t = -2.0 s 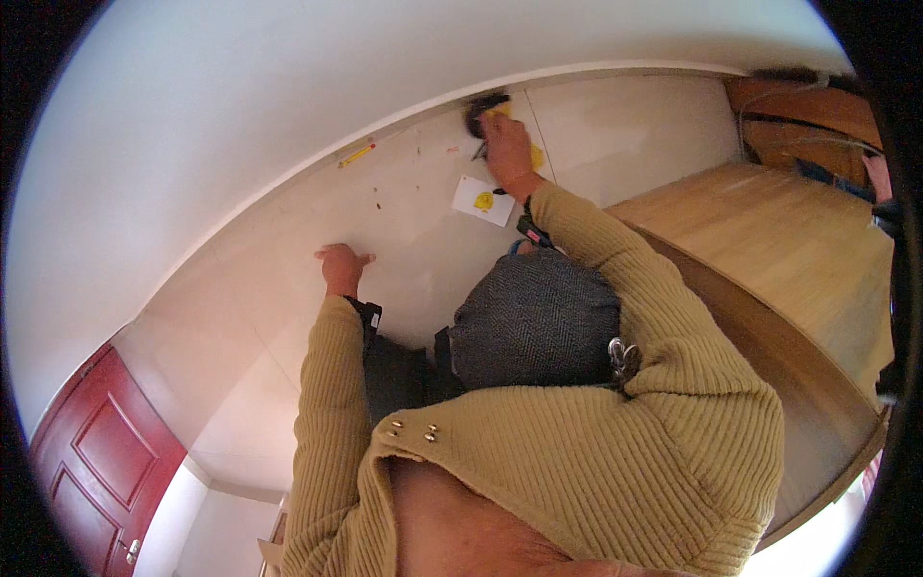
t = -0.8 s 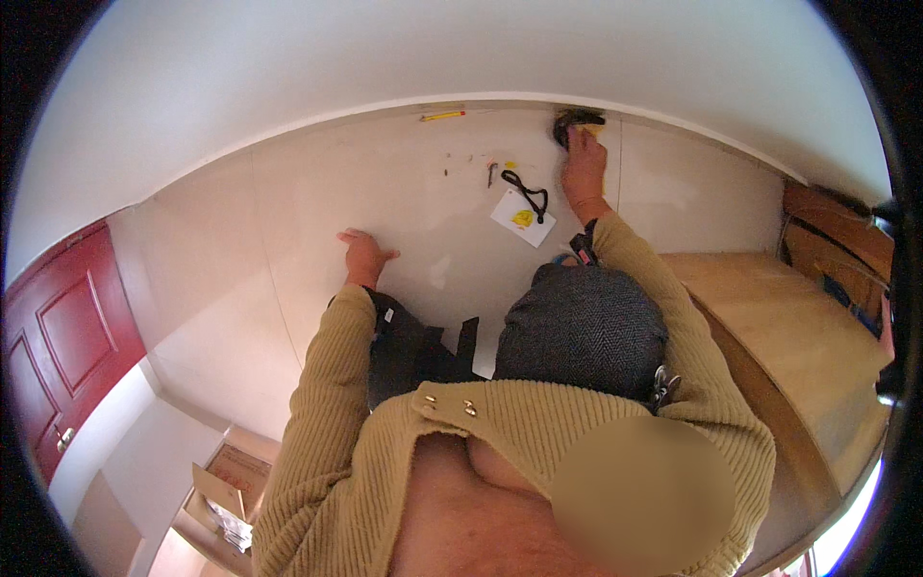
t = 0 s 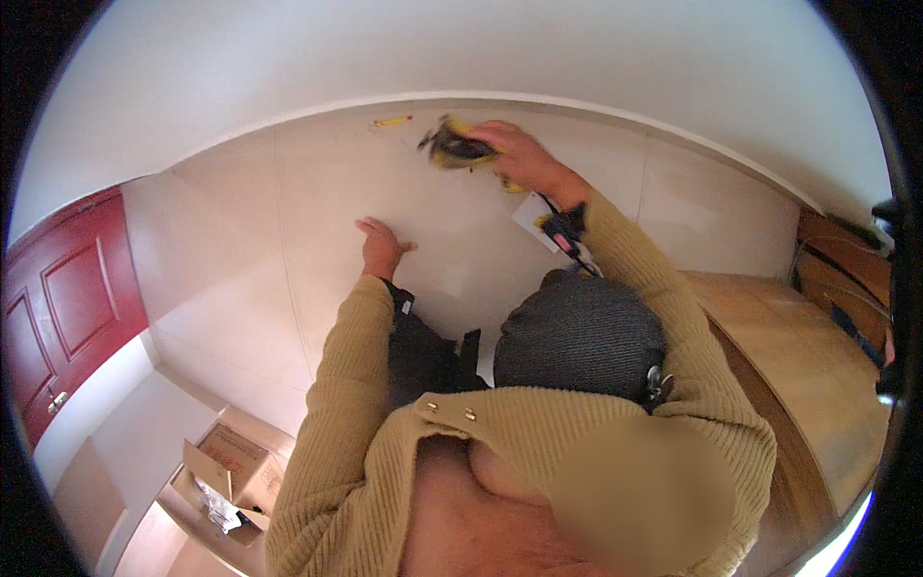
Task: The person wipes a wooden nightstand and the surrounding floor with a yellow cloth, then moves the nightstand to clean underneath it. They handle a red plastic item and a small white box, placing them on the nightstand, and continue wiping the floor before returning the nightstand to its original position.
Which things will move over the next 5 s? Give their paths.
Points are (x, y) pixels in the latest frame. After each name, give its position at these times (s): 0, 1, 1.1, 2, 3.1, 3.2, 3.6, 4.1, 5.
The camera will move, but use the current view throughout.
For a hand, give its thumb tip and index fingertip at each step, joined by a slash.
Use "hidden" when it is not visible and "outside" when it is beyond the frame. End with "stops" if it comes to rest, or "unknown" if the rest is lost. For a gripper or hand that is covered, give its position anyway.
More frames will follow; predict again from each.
yellow and black cloth: (464, 149) (594, 147) (652, 172) (585, 157) (314, 164) (332, 137) (286, 174) (550, 170) (346, 164)
yellow pencil: (392, 121) (392, 121) (392, 121) (392, 121) (392, 121) (392, 121) (292, 189) (290, 208) (290, 208)
left hand: (413, 247)/(364, 218) (412, 254)/(369, 219) (414, 262)/(371, 225) (348, 225)/(323, 246) (353, 232)/(330, 257) stops
right hand: (503, 160)/(478, 136) (592, 166)/(597, 134) (649, 189)/(660, 165) (608, 164)/(588, 132) (350, 158)/(322, 145) (368, 140)/(348, 116) (315, 163)/(294, 161) (567, 185)/(571, 155) (373, 174)/(356, 152)

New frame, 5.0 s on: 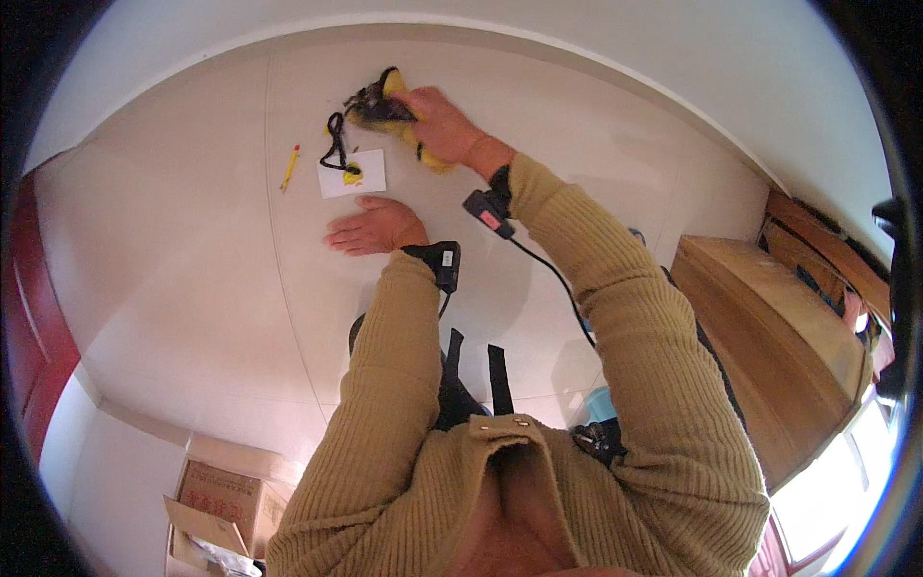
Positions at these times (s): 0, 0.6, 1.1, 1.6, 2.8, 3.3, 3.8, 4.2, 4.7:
yellow and black cloth: (392, 108) (385, 81) (402, 109) stops
wooden nightstand: (764, 353) (764, 353) (764, 353) (764, 353) (764, 353) (764, 353) (764, 353) (764, 353) (784, 356)
right hand: (412, 125)/(391, 96) (374, 124)/(369, 89) (637, 301)/(630, 278) (710, 310)/(706, 289) (655, 419)/(652, 396) (650, 448)/(650, 425) (694, 422)/(694, 414) (684, 392)/(681, 391) (707, 381)/(701, 362)

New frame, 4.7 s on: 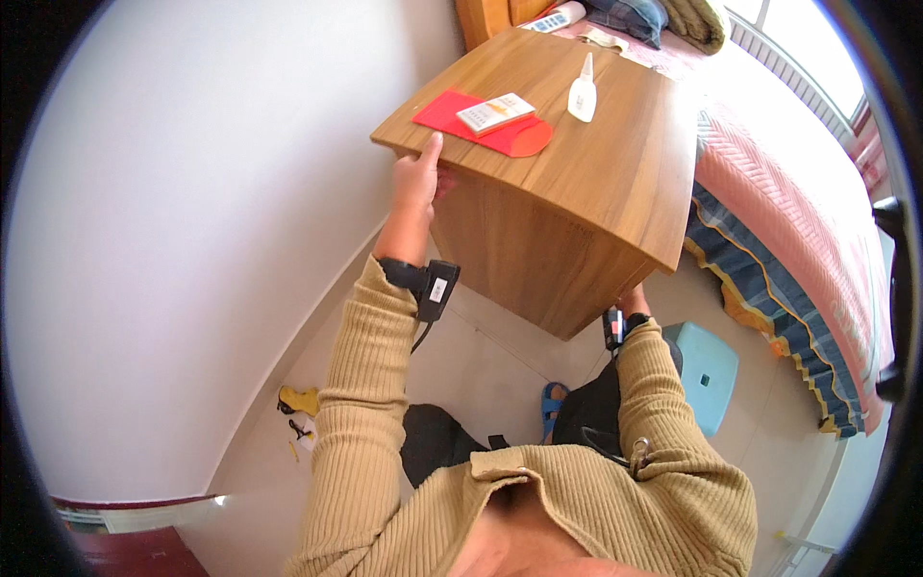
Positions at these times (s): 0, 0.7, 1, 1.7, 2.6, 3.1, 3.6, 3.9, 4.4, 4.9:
wooden nightstand: (548, 180) (532, 162) (498, 154) (473, 156) (462, 180) (465, 160) stops
left hand: (434, 133)/(443, 158) (402, 130)/(412, 150) (365, 123)/(369, 141) (329, 124)/(333, 134) (392, 479)/(395, 491) (429, 507)/(433, 517) (437, 507)/(444, 518) (435, 504)/(428, 516) (440, 522)/(422, 541) (452, 515)/(427, 538)
right hand: (633, 260)/(618, 263) (617, 252)/(595, 255) (582, 234)/(557, 235) (548, 231)/(547, 235) (528, 224)/(531, 229) (527, 220)/(528, 221) (512, 216)/(538, 195) (522, 211)/(536, 186) (542, 210)/(529, 192) (539, 227)/(534, 214)

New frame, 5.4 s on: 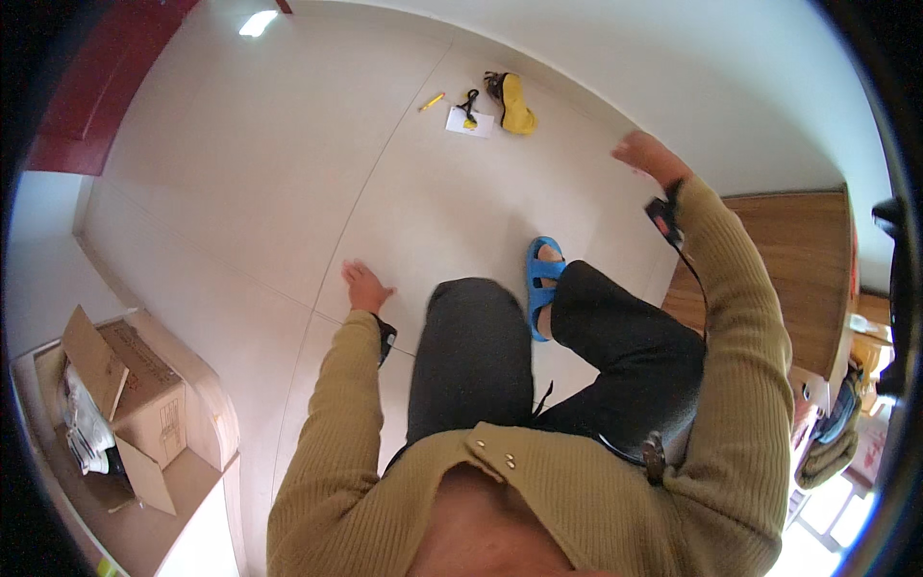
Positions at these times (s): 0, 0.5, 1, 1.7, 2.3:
black cord: (469, 105) (469, 105) (470, 114) (426, 278) (412, 282)
white card with yellow picture: (469, 123) (469, 123) (469, 123) (462, 120) (471, 143)
left hand: (390, 288)/(354, 261) (355, 277)/(335, 249) (453, 308)/(437, 287) (409, 264)/(420, 264) (386, 265)/(404, 263)
right hand: (619, 159)/(627, 156) (469, 113)/(491, 123) (467, 110)/(472, 108) (457, 159)/(459, 121) (475, 160)/(465, 145)

